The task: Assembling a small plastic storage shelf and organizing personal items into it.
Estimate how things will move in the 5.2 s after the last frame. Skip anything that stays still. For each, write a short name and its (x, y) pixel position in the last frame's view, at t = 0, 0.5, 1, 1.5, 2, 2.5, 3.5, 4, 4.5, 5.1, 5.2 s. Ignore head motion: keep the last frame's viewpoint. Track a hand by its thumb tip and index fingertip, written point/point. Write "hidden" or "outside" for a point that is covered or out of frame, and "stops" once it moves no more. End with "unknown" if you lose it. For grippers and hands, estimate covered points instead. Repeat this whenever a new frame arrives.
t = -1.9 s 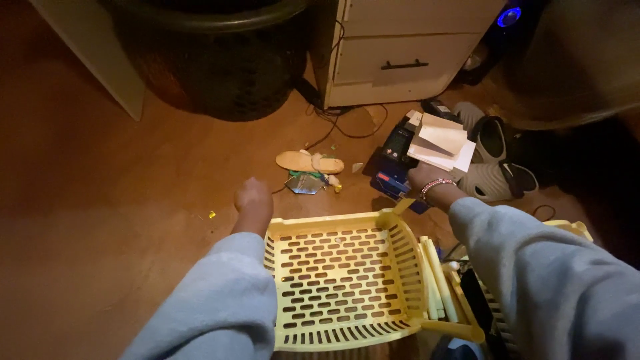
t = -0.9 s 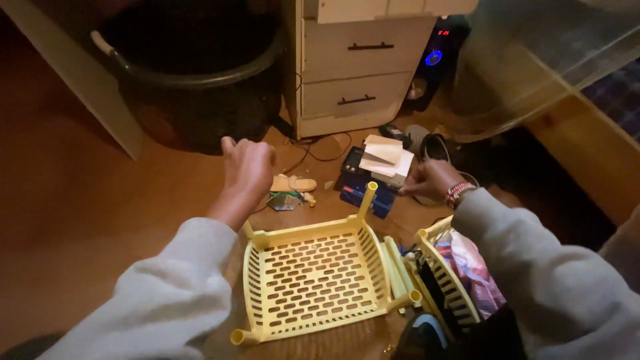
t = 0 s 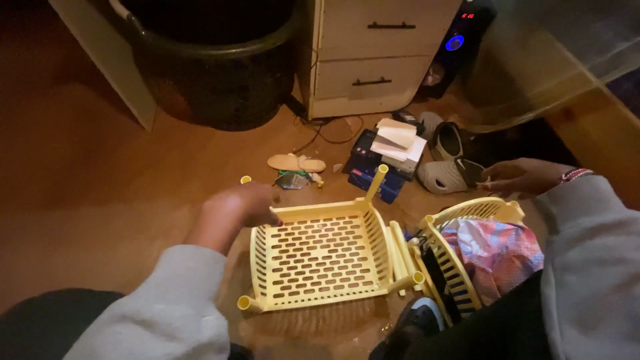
left hand: (279, 228)/(280, 213) (293, 222)/(293, 201) (298, 208)/(294, 194) (301, 201)/(291, 194) (306, 200)/(303, 187) (296, 202)/(298, 186) (281, 201)/(281, 191) (281, 195)/(277, 185) (351, 191)/(343, 182) (346, 207)/(336, 201) (346, 210)/(335, 203)
right hand: (486, 189)/(482, 185) (482, 192)/(475, 182) (594, 168)/(585, 147) (496, 168)/(490, 159) (458, 202)/(465, 188) (454, 202)/(460, 185) (464, 196)/(472, 192) (485, 194)/(490, 185) (528, 213)/(542, 200) (524, 258)/(557, 213) (511, 253)/(537, 219)

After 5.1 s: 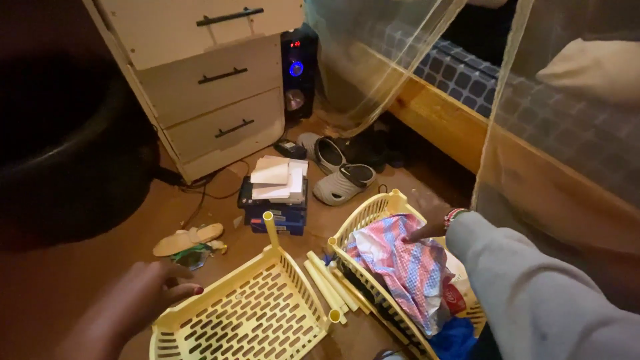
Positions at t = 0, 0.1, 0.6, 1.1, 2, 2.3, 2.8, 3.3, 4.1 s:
pink, blue and white striped bag: (402, 265) (402, 265) (400, 264) (401, 248) (345, 242) (328, 248) (312, 238) (288, 251) (195, 253)
left hand: (202, 290)/(194, 285) (204, 292)/(195, 287) (211, 292)/(203, 287) (213, 291)/(204, 282) (327, 287)/(306, 230) (288, 262)/(291, 251) (255, 241)/(258, 232) (250, 239)/(255, 245) (183, 271)/(170, 263)
right hand: (408, 243)/(417, 192) (396, 244)/(406, 204) (406, 254)/(397, 244) (409, 219)/(399, 221) (375, 196)/(357, 196) (374, 180)/(359, 191) (356, 213)/(346, 184) (345, 224)/(341, 220) (277, 209)/(283, 220)

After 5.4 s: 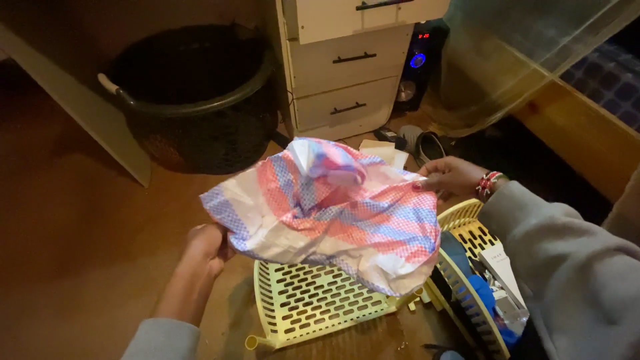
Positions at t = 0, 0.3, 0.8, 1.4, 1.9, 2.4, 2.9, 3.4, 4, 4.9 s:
pink, blue and white striped bag: (330, 212) (342, 229) (366, 250) (331, 230) (358, 219) (360, 230) (360, 220) (336, 181) (354, 144) (337, 144)
left hand: (226, 217)/(232, 217) (253, 208)/(245, 209) (317, 250)/(312, 219) (307, 221)/(309, 218) (262, 208)/(247, 215) (262, 207)/(274, 212) (264, 201)/(281, 202) (169, 187)/(181, 192) (211, 188)/(241, 197) (196, 171)/(191, 159)
right hand: (417, 186)/(416, 188) (404, 202)/(412, 216) (392, 193)/(412, 215) (363, 245)/(360, 172) (404, 191)/(403, 146) (415, 178)/(410, 138) (418, 171)/(414, 135) (444, 145)/(435, 126) (459, 132)/(445, 137) (460, 136)/(444, 148)

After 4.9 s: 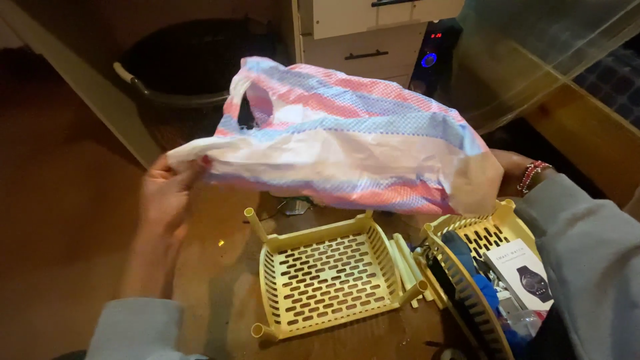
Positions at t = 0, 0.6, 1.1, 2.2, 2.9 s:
pink, blue and white striped bag: (345, 142) (339, 151) (342, 182) (343, 205) (340, 210)
left hand: (205, 163)/(201, 151) (185, 177)/(198, 178) (241, 186)/(246, 196) (282, 175)/(280, 169) (310, 181)/(308, 177)
right hand: (469, 137)/(452, 149) (468, 138)/(452, 153) (456, 146)/(442, 163) (384, 202)/(383, 157) (381, 204)/(380, 157)

